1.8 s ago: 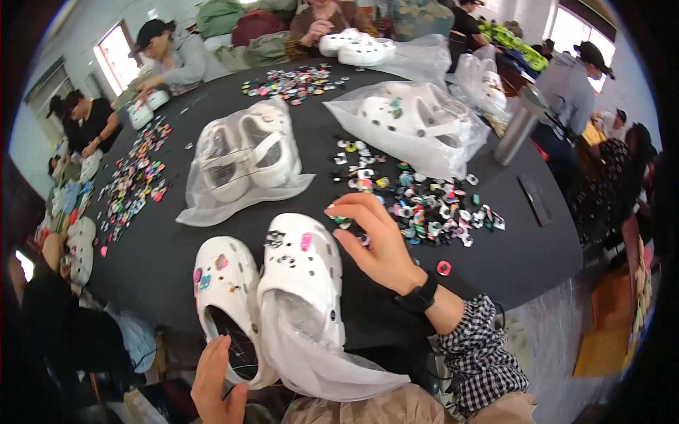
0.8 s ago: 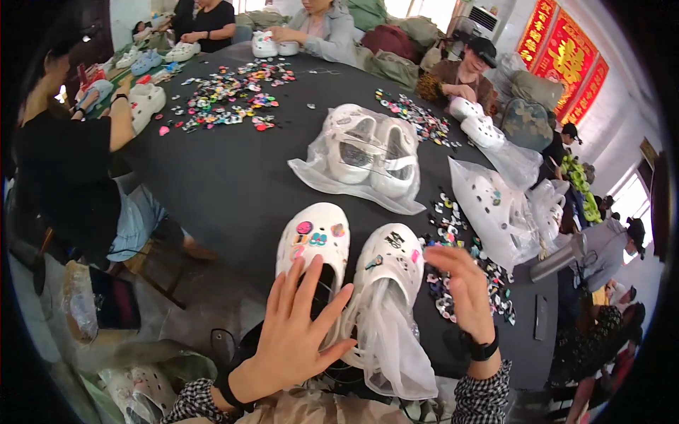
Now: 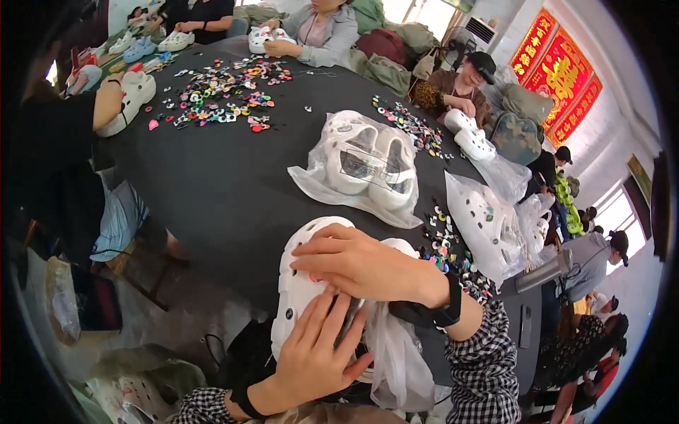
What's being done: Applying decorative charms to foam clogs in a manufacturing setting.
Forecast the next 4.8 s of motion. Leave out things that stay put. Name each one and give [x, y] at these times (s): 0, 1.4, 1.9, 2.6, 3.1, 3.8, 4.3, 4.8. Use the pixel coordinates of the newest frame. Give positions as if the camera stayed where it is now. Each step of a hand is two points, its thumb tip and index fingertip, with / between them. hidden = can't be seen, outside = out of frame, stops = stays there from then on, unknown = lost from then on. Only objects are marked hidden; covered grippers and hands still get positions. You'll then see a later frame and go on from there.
white clog with colorful charms: [304, 288] [318, 286] [313, 284] [314, 277] [320, 278] [327, 276] [320, 277] [318, 279]
pink and orange charm: [312, 259] [312, 259] hidden hidden [484, 243] [481, 276] hidden hidden
left hand: [370, 353]/[361, 317] [332, 328]/[330, 306] [331, 329]/[330, 308] [318, 327]/[316, 302] [315, 329]/[320, 305] [357, 347]/[350, 306] [351, 357]/[382, 322] [356, 360]/[386, 324]
right hand: [322, 274]/[306, 262] [352, 253]/[355, 244] [326, 259]/[317, 249] [330, 262]/[327, 251] [475, 244]/[478, 232] [478, 277]/[477, 271] [464, 283]/[470, 264] [420, 288]/[418, 273]

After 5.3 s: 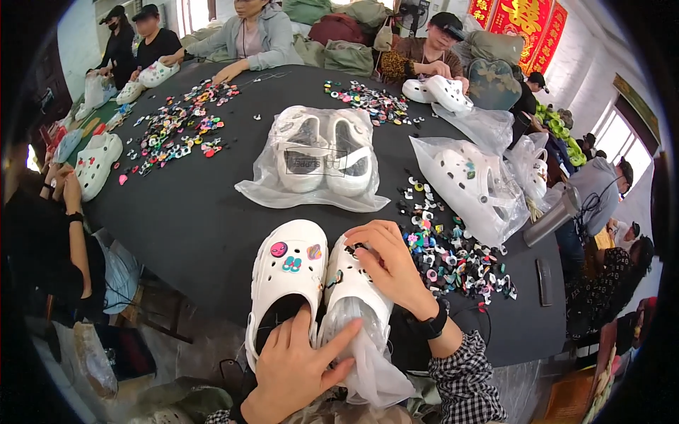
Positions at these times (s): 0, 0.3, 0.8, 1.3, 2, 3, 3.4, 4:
white clog with colorful charms: [285, 287] [285, 287] [286, 287] [287, 289] [286, 285] [292, 283] [297, 279] [294, 275]
black number charm: [353, 250] [354, 252] [357, 247] [399, 232] [460, 207] hidden hidden hidden
left hand: [348, 359]/[361, 322] [348, 360]/[361, 322] [344, 359]/[361, 321] [355, 361]/[367, 323] [335, 357]/[350, 320] [311, 346]/[339, 315] [305, 341]/[333, 312] [307, 344]/[331, 313]
right hand: [360, 253]/[349, 242] [364, 249]/[350, 241] [350, 251]/[346, 235] [362, 254]/[361, 249] [452, 207]/[449, 195] [628, 301]/[629, 290] [531, 306]/[530, 298] [494, 266]/[495, 262]

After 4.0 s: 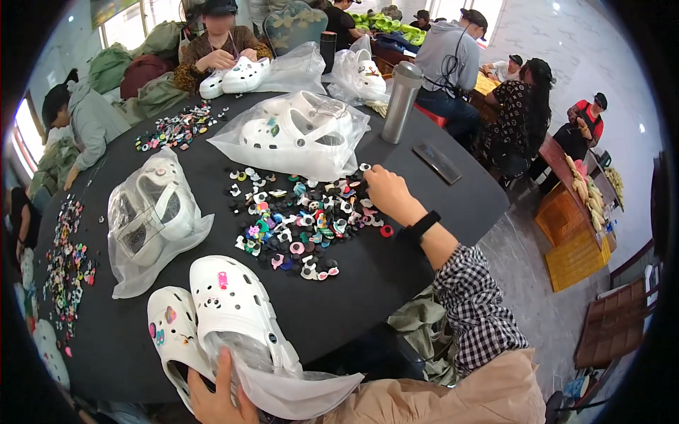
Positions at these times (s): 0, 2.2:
right hand: [372, 186]/[371, 182] [370, 167]/[365, 158]

